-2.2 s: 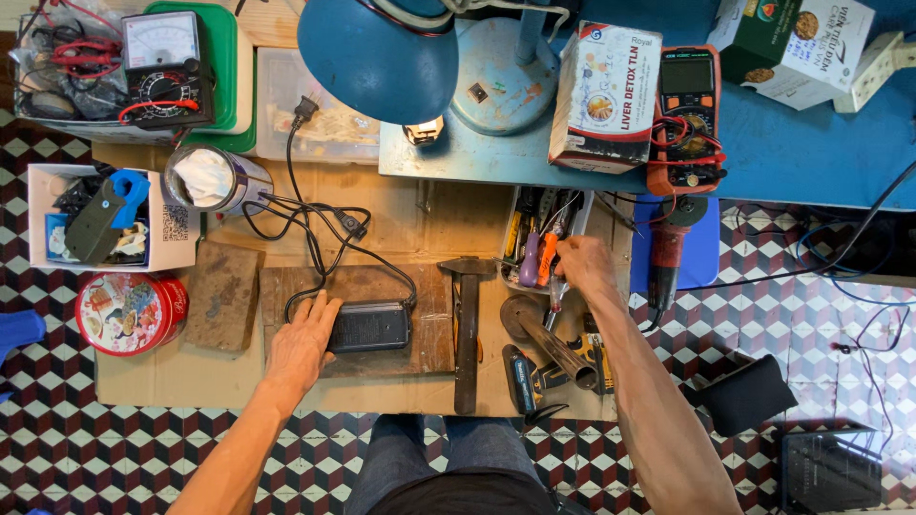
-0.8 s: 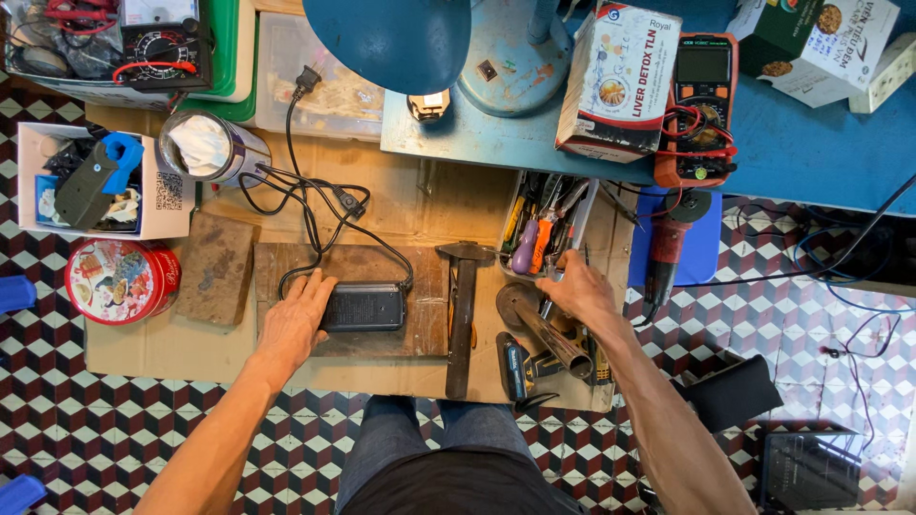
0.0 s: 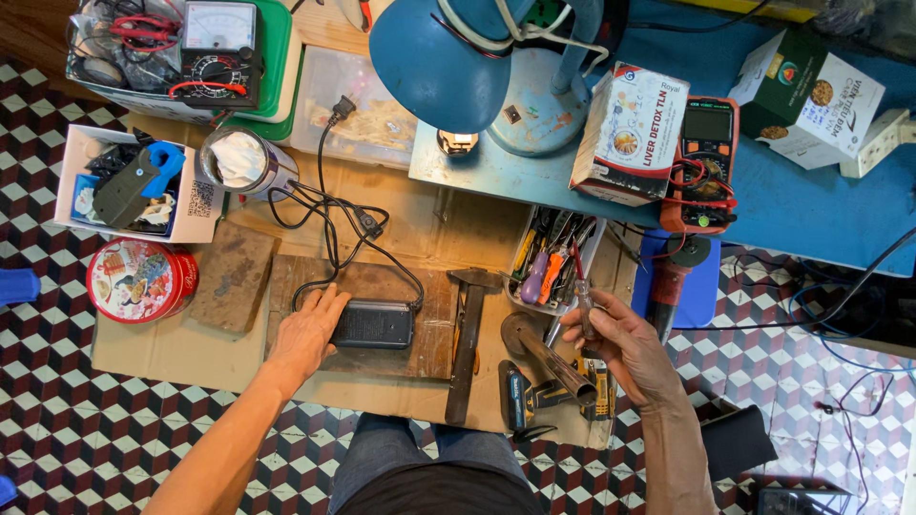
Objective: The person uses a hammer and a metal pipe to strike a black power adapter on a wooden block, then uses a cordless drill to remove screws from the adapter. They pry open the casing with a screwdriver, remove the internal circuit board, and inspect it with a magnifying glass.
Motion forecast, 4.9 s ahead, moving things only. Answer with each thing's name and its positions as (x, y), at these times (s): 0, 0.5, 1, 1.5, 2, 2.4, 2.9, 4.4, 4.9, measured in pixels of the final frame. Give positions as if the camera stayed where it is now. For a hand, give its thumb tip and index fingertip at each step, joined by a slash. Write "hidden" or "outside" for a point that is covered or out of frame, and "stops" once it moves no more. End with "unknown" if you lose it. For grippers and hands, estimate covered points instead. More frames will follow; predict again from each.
small screwdriver with clear handle and red shaft: (581, 289) (576, 265) (571, 336) (430, 365) (424, 361) (424, 354) (432, 352) stops
left hand: (327, 350)/(345, 294) (329, 350)/(346, 291) (345, 349)/(358, 294) (358, 359)/(371, 302) (359, 362)/(372, 304) (360, 363)/(375, 304) (365, 364)/(379, 304) (368, 369)/(382, 310) (371, 369)/(384, 310)
right hand: (598, 314)/(581, 290) (592, 292)/(582, 270) (592, 352)/(579, 321) (428, 376)/(438, 364) (425, 370)/(434, 358) (421, 361)/(432, 346) (430, 355)/(437, 350) (433, 359)/(434, 345) (442, 353)/(453, 362)

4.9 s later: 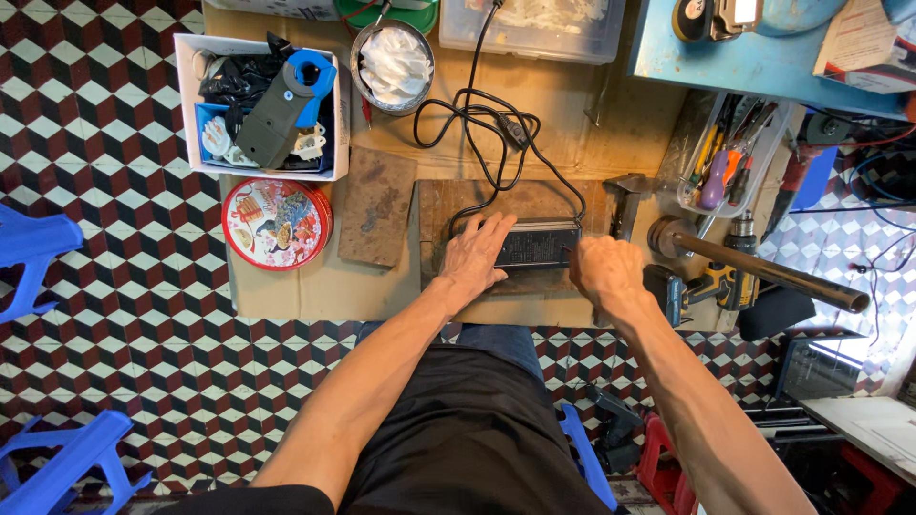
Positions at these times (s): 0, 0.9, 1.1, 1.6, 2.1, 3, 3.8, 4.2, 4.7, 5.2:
small screwdriver with clear handle and red shaft: (575, 254) (588, 253) (575, 253) (578, 247) (583, 243) (593, 247) (591, 257) (585, 259) (534, 258) (521, 260)
left hand: (502, 279)/(512, 218) (575, 265)/(579, 254) (574, 261)/(576, 241) (486, 267)/(487, 209) stops
right hand: (578, 256)/(589, 263) (595, 257)/(609, 273) (586, 255)/(597, 259) (580, 240)/(592, 242) (585, 245)/(598, 234) (596, 249)/(605, 214) (595, 256)/(617, 237) (595, 269)/(607, 257) (545, 269)/(554, 256) (530, 274)/(533, 260)

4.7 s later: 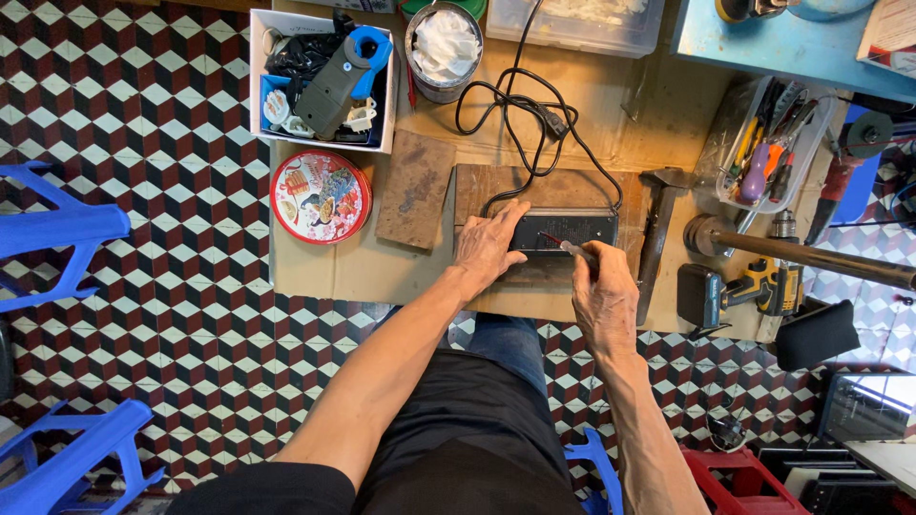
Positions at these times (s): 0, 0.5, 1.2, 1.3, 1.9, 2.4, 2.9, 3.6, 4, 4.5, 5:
left hand: (523, 261)/(524, 202) (522, 262)/(524, 205) (528, 261)/(530, 200) (529, 262)/(531, 201) (531, 259)/(535, 206) (544, 251)/(550, 238) (544, 253)/(553, 238) (522, 267)/(520, 224) (532, 254)/(528, 224) stops
right hand: (580, 259)/(590, 246) (565, 262)/(569, 248) (557, 239)/(550, 253) (555, 242)/(552, 256) (558, 262)/(558, 250) (535, 226)/(561, 212) (553, 263)/(558, 258) (559, 248)/(567, 250) (561, 244)/(571, 232) (560, 252)/(584, 229) (563, 258)/(574, 229)

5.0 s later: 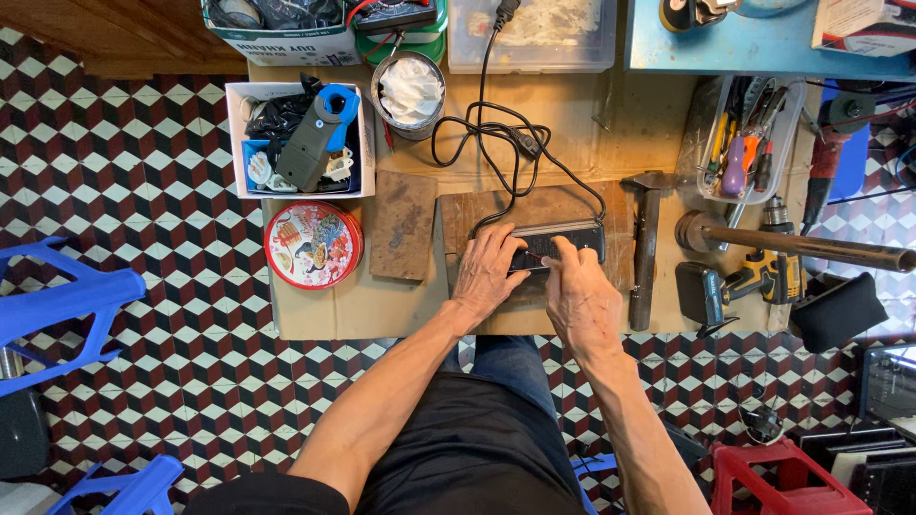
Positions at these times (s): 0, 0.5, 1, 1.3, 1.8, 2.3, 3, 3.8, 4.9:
black power adapter with cord: (551, 246) (552, 249) (549, 255) (548, 251) (564, 227) (562, 236) (564, 236) (573, 230) (597, 240)
small screwdriver with clear handle and red shaft: (547, 260) (575, 269) (622, 271) (603, 263) hidden hidden hidden hidden hidden
left hand: (526, 275)/(523, 243) (528, 284)/(533, 224) (526, 283)/(531, 227) (523, 276)/(530, 223) (566, 256)/(549, 222) (568, 231)/(561, 232) (568, 236)/(556, 224) (578, 230)/(563, 212) (511, 204)/(508, 198)
right hand: (553, 271)/(560, 241) (592, 285)/(589, 265) (629, 286)/(634, 273) (611, 281)/(615, 267) (594, 253)/(611, 240) (579, 220)/(569, 214) (585, 228)/(575, 208) (588, 221)/(586, 190) (629, 235)/(616, 222)

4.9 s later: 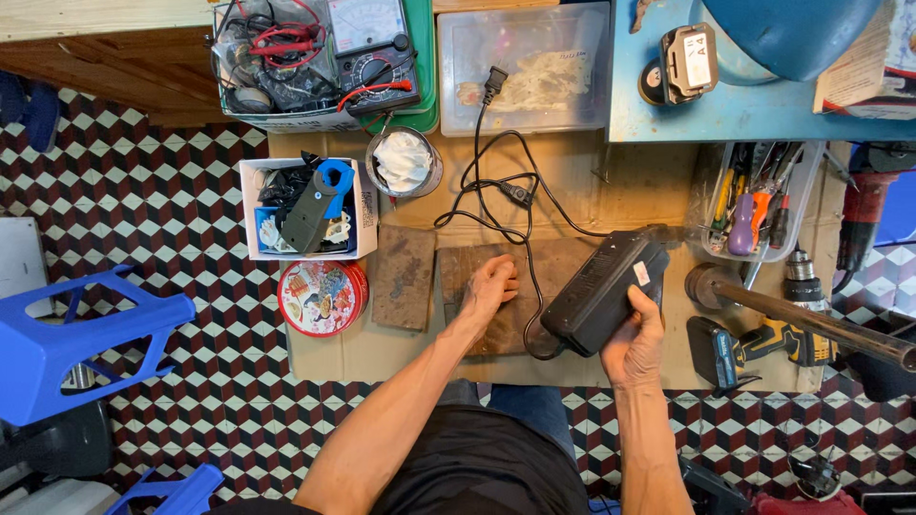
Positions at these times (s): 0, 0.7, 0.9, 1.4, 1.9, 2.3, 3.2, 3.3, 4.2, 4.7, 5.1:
black power adapter with cord: (605, 292) (614, 307) (611, 305) (603, 312) (598, 309) (594, 317) (586, 331) (581, 333) (550, 322) (556, 314) (555, 314)
left hand: (514, 254)/(514, 245) (601, 270)/(604, 246) (597, 270)/(608, 246) (584, 266)/(585, 263) (570, 263)/(576, 270) (567, 268)/(569, 275) (557, 294)/(557, 297) (551, 296)/(551, 307) (525, 303)/(527, 304) (531, 298)/(539, 292) (533, 292)/(537, 294)
right hand: (635, 290)/(625, 274) (653, 310)/(633, 289) (644, 305)/(628, 283) (625, 311)/(612, 275) (605, 318)/(615, 267) (613, 316)/(602, 284) (594, 351)/(608, 288) (584, 362)/(609, 291) (534, 357)/(585, 305) (537, 351)/(587, 297) (539, 349)/(587, 293)

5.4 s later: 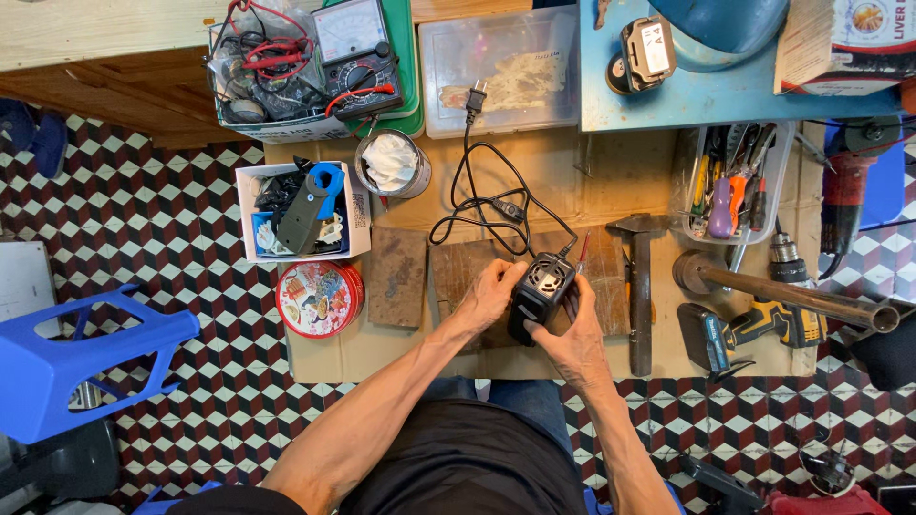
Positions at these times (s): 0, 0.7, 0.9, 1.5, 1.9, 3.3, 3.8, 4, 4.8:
black power adapter with cord: (540, 298) (583, 292) (616, 290) (631, 270) (621, 263) (582, 245) (562, 221) (557, 239) (486, 284)
left hand: (527, 258)/(523, 271) (528, 254)/(516, 260) (520, 258)/(510, 263) (504, 227)/(502, 223) (517, 227)/(523, 213) (547, 272)/(511, 198) (555, 236)/(514, 157) (533, 265)/(505, 195) (357, 142)/(433, 95)
right hand: (527, 326)/(572, 270) (587, 310)/(616, 271) (648, 294)/(645, 272) (678, 267)/(651, 250) (660, 259)/(647, 244) (585, 220)/(569, 210) (583, 192)/(575, 196) (581, 197)/(590, 140) (425, 155)/(413, 74)

